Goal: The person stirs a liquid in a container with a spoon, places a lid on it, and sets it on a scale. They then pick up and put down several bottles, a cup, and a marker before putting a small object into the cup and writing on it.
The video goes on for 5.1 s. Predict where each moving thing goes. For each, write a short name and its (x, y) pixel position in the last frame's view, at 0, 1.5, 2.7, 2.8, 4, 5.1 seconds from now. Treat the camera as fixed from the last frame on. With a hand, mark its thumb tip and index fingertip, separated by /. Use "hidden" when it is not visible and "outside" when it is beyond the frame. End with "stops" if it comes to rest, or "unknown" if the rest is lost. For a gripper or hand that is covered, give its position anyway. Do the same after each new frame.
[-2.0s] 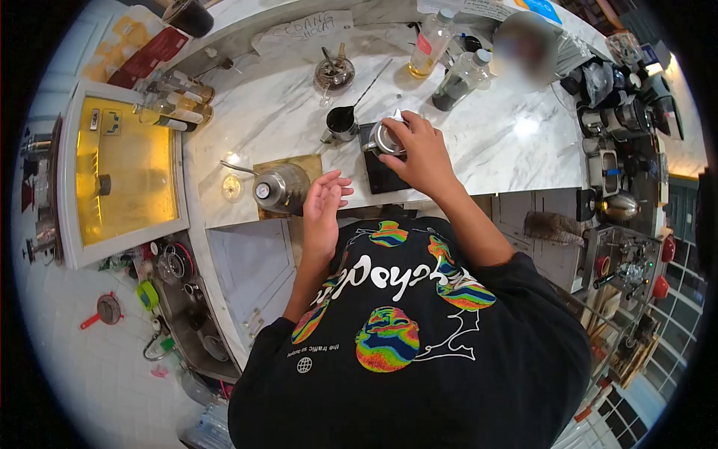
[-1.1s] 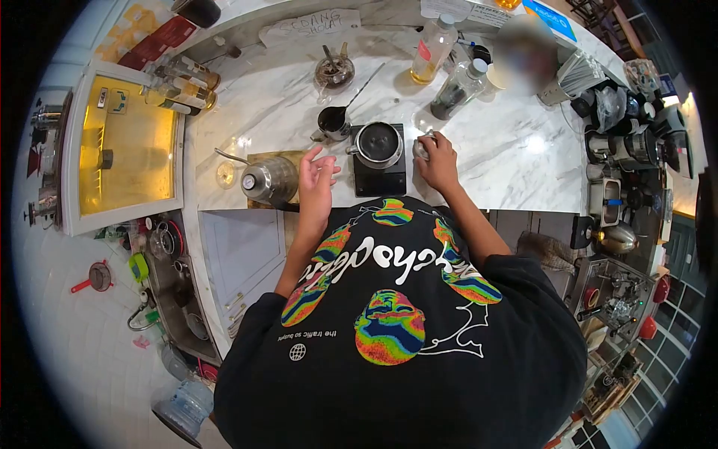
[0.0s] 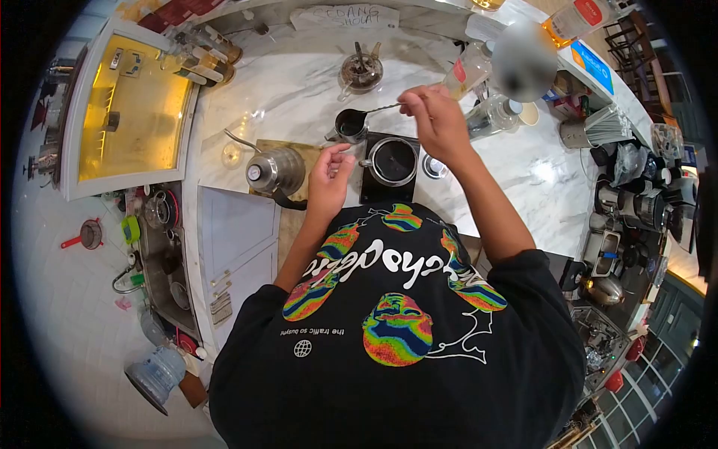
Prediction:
long twisted bar spoon: (387, 108) (428, 196) (434, 193) (436, 197) (436, 199) (430, 206)
left hand: (351, 156)/(349, 145) (369, 155)/(369, 154) (368, 154)/(371, 149) (368, 153)/(370, 148) (368, 150)/(373, 146) (373, 150)/(379, 148)
right hand: (409, 94)/(402, 99) (441, 235)/(448, 220) (447, 225)/(455, 213) (450, 229)/(457, 220) (451, 227)/(457, 222) (446, 246)/(442, 240)

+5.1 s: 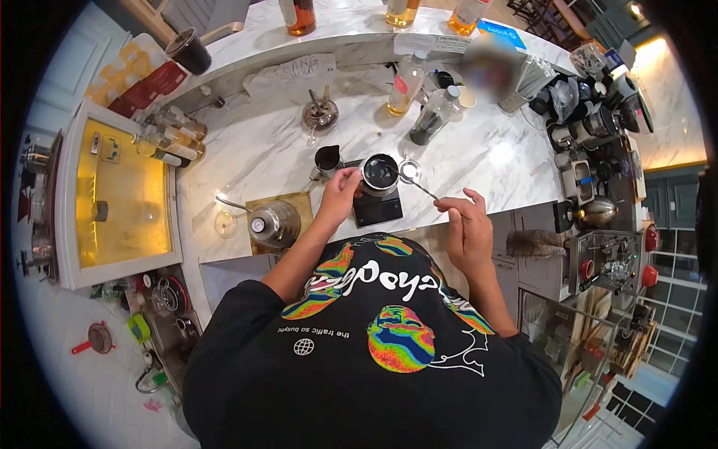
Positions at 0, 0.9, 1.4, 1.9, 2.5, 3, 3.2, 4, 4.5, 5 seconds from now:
long twisted bar spoon: (422, 189) (406, 197) (415, 191) (409, 196) (415, 190) (409, 189) (413, 194) (415, 183) (410, 188) (418, 184)
right hand: (449, 207)/(444, 203) (434, 215)/(428, 214) (445, 207)/(437, 205) (439, 209)/(432, 208) (444, 207)/(439, 203) (433, 208)/(428, 204) (440, 205)/(437, 202) (446, 195)/(437, 194) (441, 198)/(432, 196) (444, 199)/(438, 197)

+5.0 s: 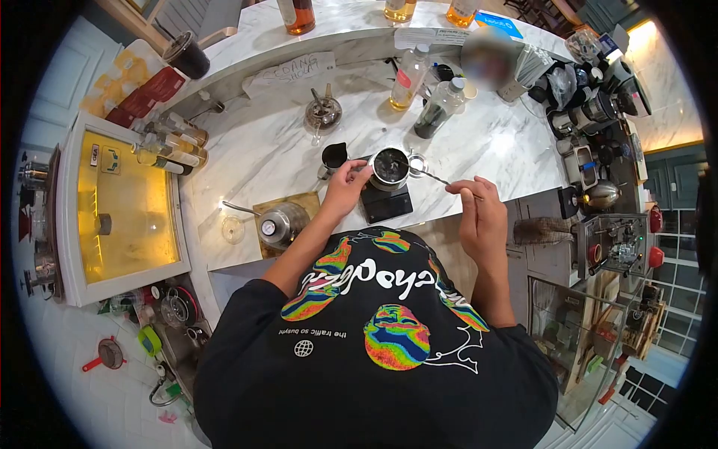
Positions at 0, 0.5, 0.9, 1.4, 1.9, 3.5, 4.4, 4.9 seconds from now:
long twisted bar spoon: (433, 176) (427, 180) (435, 174) (430, 179) (436, 176) (440, 170) (447, 164) (439, 129)
right hand: (460, 189)/(454, 188) (458, 189)/(449, 187) (466, 183)/(457, 183) (462, 183)/(454, 185) (468, 182)/(459, 181) (470, 173)/(464, 173) (482, 159)/(477, 163) (504, 111)/(487, 116)

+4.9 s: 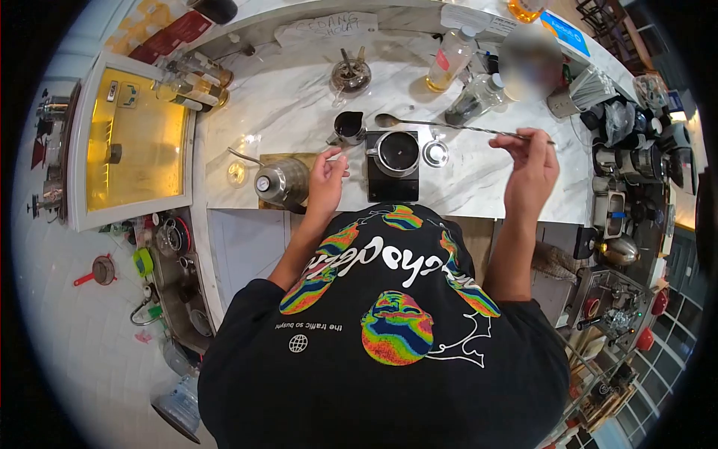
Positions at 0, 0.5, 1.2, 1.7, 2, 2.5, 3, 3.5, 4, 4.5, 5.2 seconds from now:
round steel filter lid: (435, 154) (435, 154) (434, 152) (436, 197) (435, 204) (445, 164) (392, 153) (394, 150) stops
long twisted bar spoon: (460, 127) (379, 104) (375, 99) stops
left hand: (343, 154)/(340, 149) (334, 162)/(333, 157) (351, 168)/(351, 164) (365, 191)/(365, 186) (368, 196)/(366, 190) (364, 166)/(356, 148) (370, 158)/(369, 147) (370, 158)/(371, 148) (355, 158)/(353, 141) (344, 155)/(343, 140) (433, 181)/(424, 159)
right hand: (539, 131)/(517, 130) (398, 76)/(393, 88) (436, 162)/(436, 150) (427, 212)/(437, 195) (433, 218)/(437, 200) (456, 169)/(453, 154) (394, 175)/(389, 152) (395, 174)/(389, 150) (414, 181)/(435, 151) (425, 180)/(438, 161) (522, 136)/(527, 127)

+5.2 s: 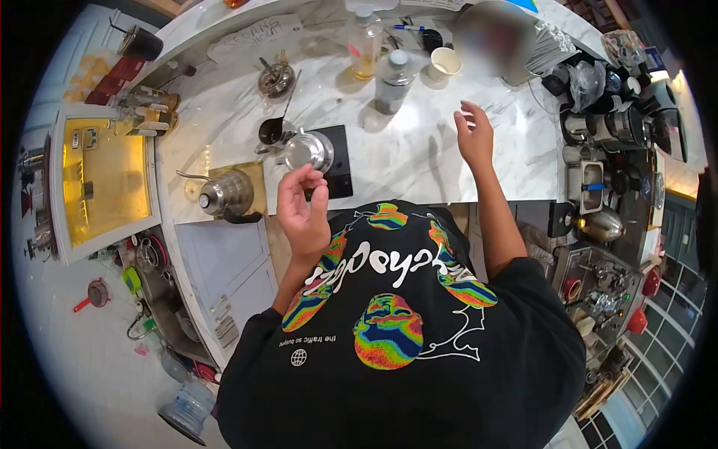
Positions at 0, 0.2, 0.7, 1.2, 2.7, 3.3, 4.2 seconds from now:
white paper cup: (444, 64) (444, 64) (462, 73) (462, 110) stops
green syrup bottle with grey cap: (393, 83) (393, 83) (393, 83) (392, 82) (376, 199) (280, 288) (195, 305)
left hand: (321, 184)/(308, 163) (367, 183)/(355, 163) (413, 155)/(402, 140) (411, 89)/(370, 68) (349, 226)/(334, 209) (223, 329)/(221, 318) (172, 339)/(172, 327)
right hand: (454, 112)/(461, 101) (450, 81)/(464, 61) (454, 80)/(465, 50) (458, 120)/(464, 85) (435, 158)/(416, 161) (327, 254)/(311, 247) (190, 280)/(183, 273)

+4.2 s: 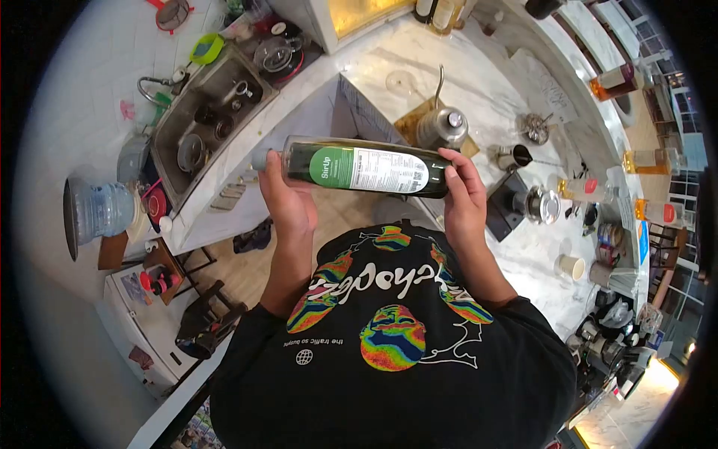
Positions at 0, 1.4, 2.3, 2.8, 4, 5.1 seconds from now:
green syrup bottle with grey cap: (357, 168) (487, 18) (485, 32) (487, 22) (480, 19) (480, 19)
left hand: (265, 154)/(284, 144) outside (499, 4)/outside outside (412, 18)/(415, 8) (420, 206)/(427, 196)
right hand: (448, 165)/(440, 148) (491, 45)/(486, 48) (494, 47)/(485, 47) (469, 27)/(494, 31) (489, 36)/(499, 45) (454, 265)/(458, 256)

